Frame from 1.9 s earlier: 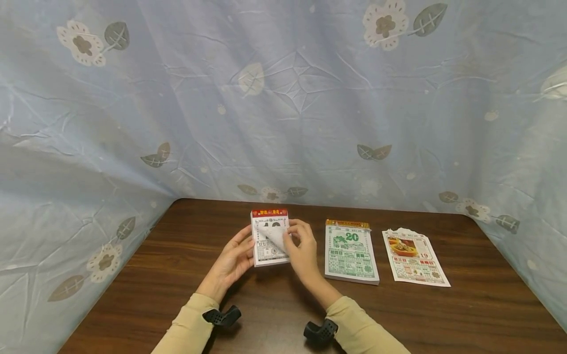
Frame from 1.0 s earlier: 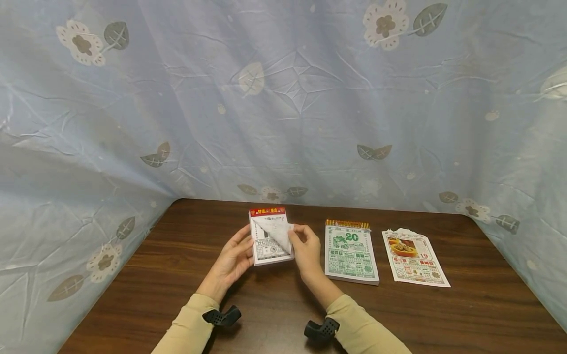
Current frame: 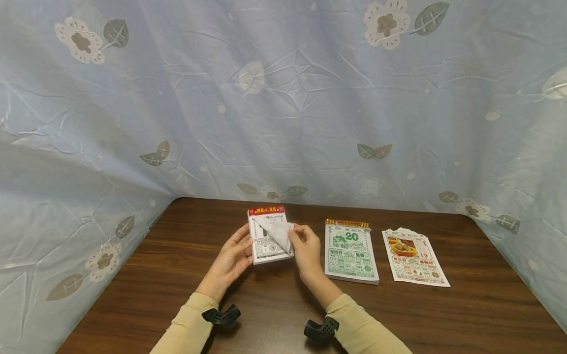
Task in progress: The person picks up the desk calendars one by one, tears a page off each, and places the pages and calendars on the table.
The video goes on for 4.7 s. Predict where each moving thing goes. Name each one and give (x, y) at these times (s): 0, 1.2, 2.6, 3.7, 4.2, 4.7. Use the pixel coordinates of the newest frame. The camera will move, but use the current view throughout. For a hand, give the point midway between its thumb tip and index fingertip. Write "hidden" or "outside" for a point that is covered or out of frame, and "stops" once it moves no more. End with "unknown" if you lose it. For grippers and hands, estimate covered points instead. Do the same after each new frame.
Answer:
white calendar page numbered 13: (276, 231) (278, 230) (280, 224) (285, 221) stops
right hand: (289, 231) (290, 231) (294, 229) (300, 227) stops

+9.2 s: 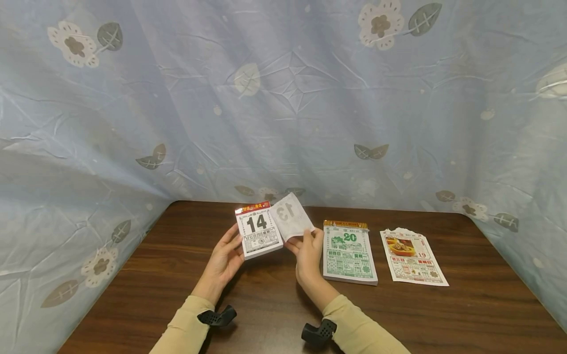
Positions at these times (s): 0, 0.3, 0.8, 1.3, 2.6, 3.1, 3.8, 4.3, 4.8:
small tear-off calendar with red header: (258, 230) (258, 230) (257, 230) (256, 228) (241, 227) (240, 233) (242, 239) stops
white calendar page numbered 13: (291, 217) (292, 217) (293, 217) (292, 217) (305, 208) (302, 211) (291, 228) (287, 230) (282, 241)
left hand: (241, 229) (241, 230) (241, 229) (239, 228) (224, 224) (224, 229) stops
right hand: (305, 227) (306, 227) (307, 227) (308, 225) (321, 212) (316, 213) (306, 217) (295, 224) (286, 243)

